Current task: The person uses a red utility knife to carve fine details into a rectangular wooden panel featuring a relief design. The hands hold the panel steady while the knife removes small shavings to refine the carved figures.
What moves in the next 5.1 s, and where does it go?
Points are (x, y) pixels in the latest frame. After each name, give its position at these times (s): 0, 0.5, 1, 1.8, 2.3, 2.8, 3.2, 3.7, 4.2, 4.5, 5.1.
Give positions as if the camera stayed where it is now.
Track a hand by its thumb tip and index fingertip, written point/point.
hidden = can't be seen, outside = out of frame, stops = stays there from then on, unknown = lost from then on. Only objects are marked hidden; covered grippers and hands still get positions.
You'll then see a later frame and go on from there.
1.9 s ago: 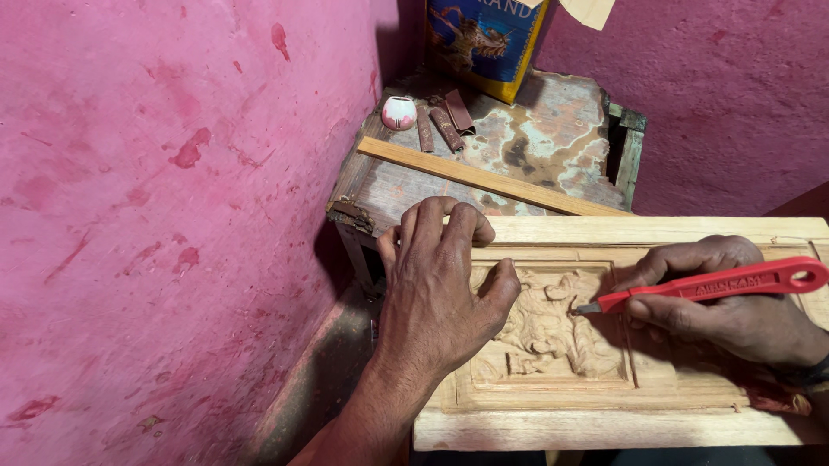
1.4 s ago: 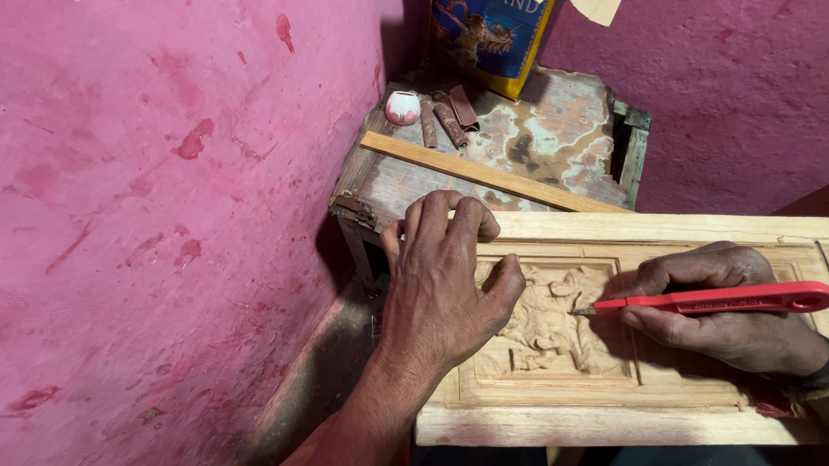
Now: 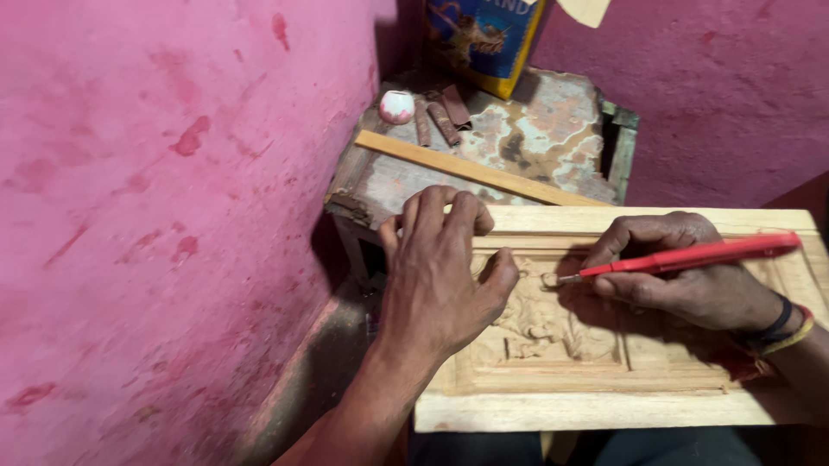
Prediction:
red utility knife: (683, 259) (694, 258) (683, 266) (687, 269) (684, 267) outside (810, 177) (815, 180) outside outside outside
carved wooden panel: (631, 317) (628, 315) (624, 314) (625, 315) (625, 313) (641, 308) (654, 311) (660, 313) (649, 316) (647, 322) (659, 315)
left hand: (508, 256)/(480, 223) (506, 256)/(480, 223) (505, 255)/(478, 222) (506, 255)/(479, 222) (505, 253)/(479, 220) (509, 255)/(484, 221) (517, 255)/(494, 222) (527, 259)/(517, 226) (765, 413)/(743, 312) (748, 416)/(717, 330) (727, 398)/(694, 339)
right hand: (604, 281)/(591, 271) (623, 278)/(606, 272) (611, 296)/(610, 287) (613, 301)/(619, 290) (619, 299)/(621, 292) outside outside/(807, 176) (824, 157)/(793, 191) (806, 167)/(768, 193) (802, 168)/(768, 188) (814, 168)/(776, 194)

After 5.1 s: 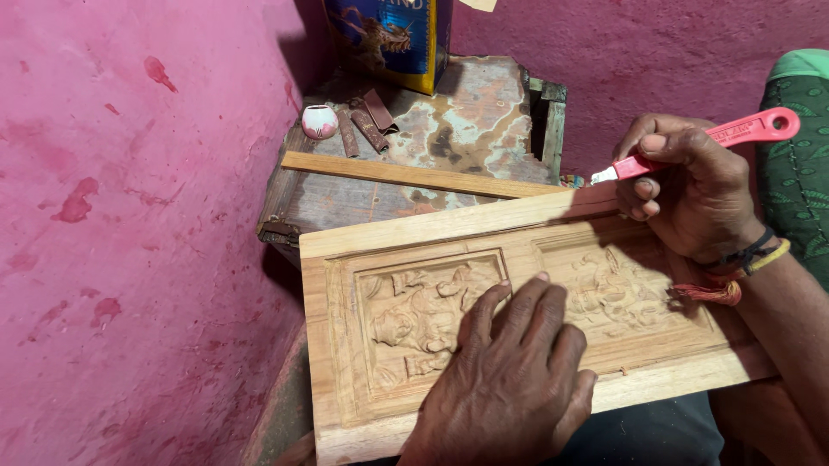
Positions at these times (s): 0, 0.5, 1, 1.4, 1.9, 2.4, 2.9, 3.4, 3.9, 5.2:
red utility knife: (710, 140) (707, 140) (710, 138) (713, 134) (709, 116) (710, 114) (709, 115) (707, 117) stops
left hand: (593, 385)/(563, 329) (591, 386)/(569, 325) (588, 378)/(558, 322) (583, 376)/(557, 330) (584, 378)/(558, 331) (583, 380)/(568, 319) (586, 383)/(570, 328) (582, 383)/(571, 341) (587, 399)/(574, 353) (585, 426)/(595, 341)
right hand: (657, 139)/(632, 169) (656, 140)/(629, 169) (658, 137)/(632, 169) (662, 131)/(636, 163) (732, 93)/(694, 123) (733, 92)/(694, 122) (732, 93)/(693, 123) (730, 95)/(691, 127) stops

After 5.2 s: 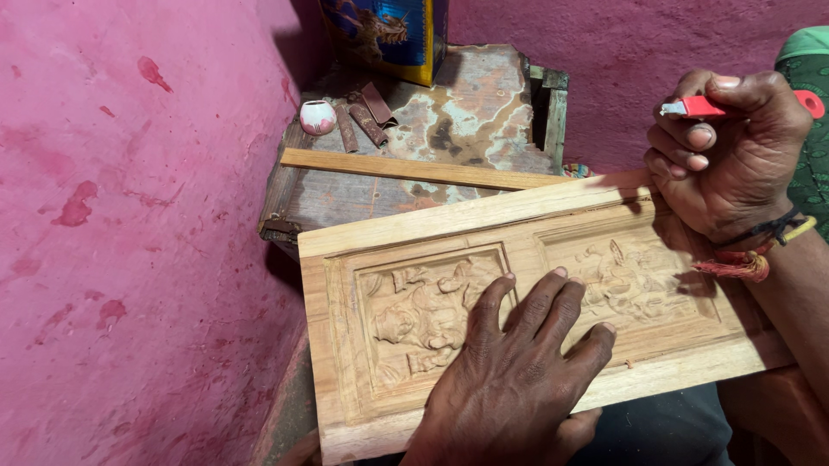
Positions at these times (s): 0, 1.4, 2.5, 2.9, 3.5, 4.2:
left hand: (586, 422)/(595, 336) (611, 399)/(570, 296) (605, 391)/(576, 325) (608, 394)/(582, 318) (617, 402)/(593, 294) (602, 385)/(572, 315)

